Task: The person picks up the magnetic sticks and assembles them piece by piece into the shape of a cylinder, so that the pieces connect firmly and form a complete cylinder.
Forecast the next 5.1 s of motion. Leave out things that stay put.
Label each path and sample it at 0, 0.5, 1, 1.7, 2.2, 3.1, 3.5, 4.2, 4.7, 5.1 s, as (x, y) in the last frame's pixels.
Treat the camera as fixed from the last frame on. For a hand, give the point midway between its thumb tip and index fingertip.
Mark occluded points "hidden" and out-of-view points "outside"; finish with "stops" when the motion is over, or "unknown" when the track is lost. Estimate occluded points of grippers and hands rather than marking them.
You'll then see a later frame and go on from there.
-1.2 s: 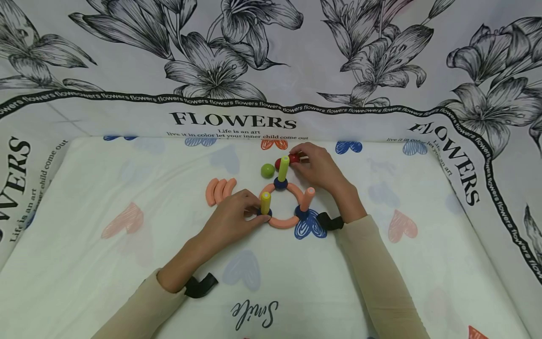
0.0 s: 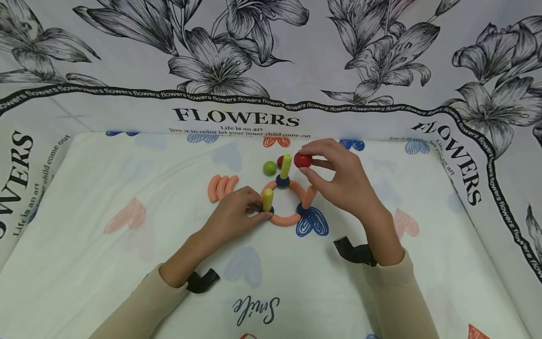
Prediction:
red magnetic ball: (302, 160) (283, 173) (271, 185) stops
right hand: (295, 165) (274, 179) (263, 191) (260, 194) (261, 192) (260, 193) (261, 192) (261, 192) (272, 180) (293, 163)

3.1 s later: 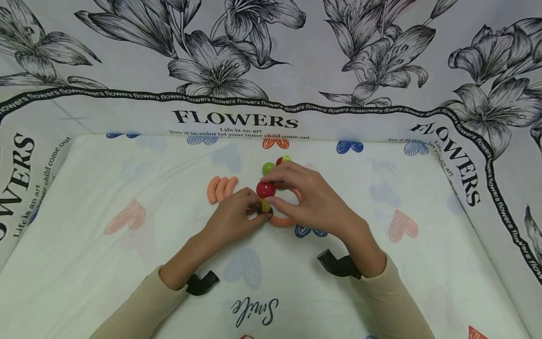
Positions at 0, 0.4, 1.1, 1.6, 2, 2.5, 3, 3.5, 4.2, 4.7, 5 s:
red magnetic ball: (279, 161) (279, 161) (279, 161) (279, 161) (279, 161) (279, 161) (279, 161) (279, 161) (285, 163) (289, 162) (293, 156)
right hand: (259, 194) (259, 192) (260, 193) (270, 180) (291, 164) (294, 143) (282, 153) (278, 160) (277, 168) (280, 168) (285, 161)

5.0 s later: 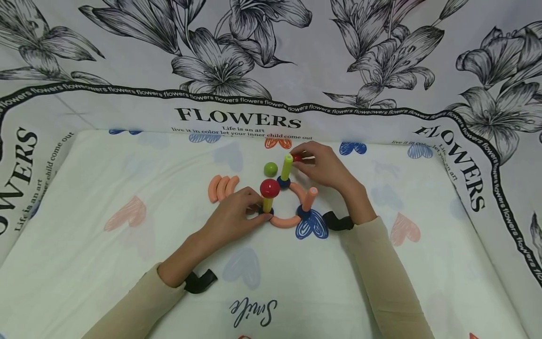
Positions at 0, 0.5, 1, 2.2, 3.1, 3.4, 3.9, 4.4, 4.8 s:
red magnetic ball: (296, 156) (301, 145) (299, 145) (292, 152) stops
right hand: (287, 161) (293, 147) (291, 146) (284, 155) stops

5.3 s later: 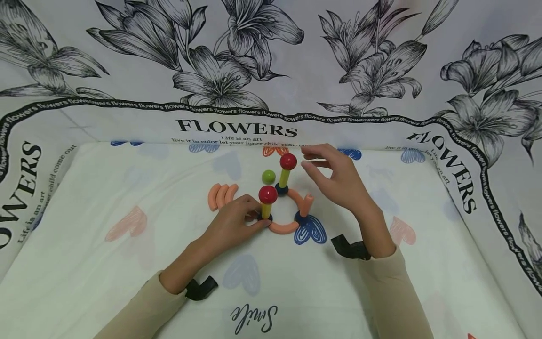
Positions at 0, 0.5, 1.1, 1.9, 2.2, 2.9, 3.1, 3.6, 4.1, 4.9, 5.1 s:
left hand: (263, 221) (263, 221) (263, 221) (263, 221) (263, 221) (248, 216) (231, 204) (208, 184) (208, 189) (205, 195) (205, 194)
right hand: (297, 158) (313, 197) (295, 220) stops

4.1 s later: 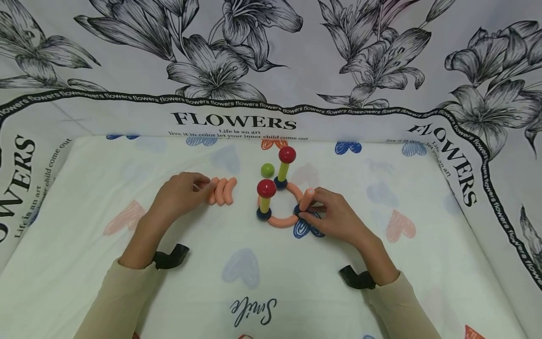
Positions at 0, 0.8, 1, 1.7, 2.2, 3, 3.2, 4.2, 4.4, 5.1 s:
curved peach magnetic stick: (211, 189) (210, 189) (209, 189) (201, 182) (211, 172) (248, 155) (253, 159) (262, 164) stops
left hand: (206, 184) (202, 190) (202, 189) (198, 179) (207, 170) (245, 150) (251, 153) (260, 160) stops

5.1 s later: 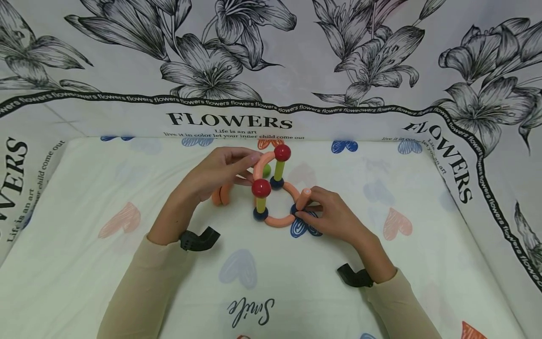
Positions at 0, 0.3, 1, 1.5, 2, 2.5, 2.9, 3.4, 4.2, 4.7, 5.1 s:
magnetic ring base with three upright sticks: (279, 203) (278, 203) (278, 203) (278, 203) (276, 207) (270, 207) stops
red magnetic ball: (261, 188) (261, 188) (261, 188) (263, 190) (267, 205) (271, 209) stops
red magnetic ball: (282, 153) (282, 153) (282, 153) (280, 153) (266, 163) (248, 169) stops
curved peach magnetic stick: (262, 163) (261, 163) (261, 163) (259, 165) (253, 183) (247, 193) stops
left hand: (254, 158) (253, 159) (264, 183) (265, 184) (258, 195) (242, 197) stops
right hand: (292, 215) (292, 214) (291, 216) (291, 215) (292, 211) (282, 199) (280, 197) (280, 198) (287, 189) (273, 166) (257, 167)

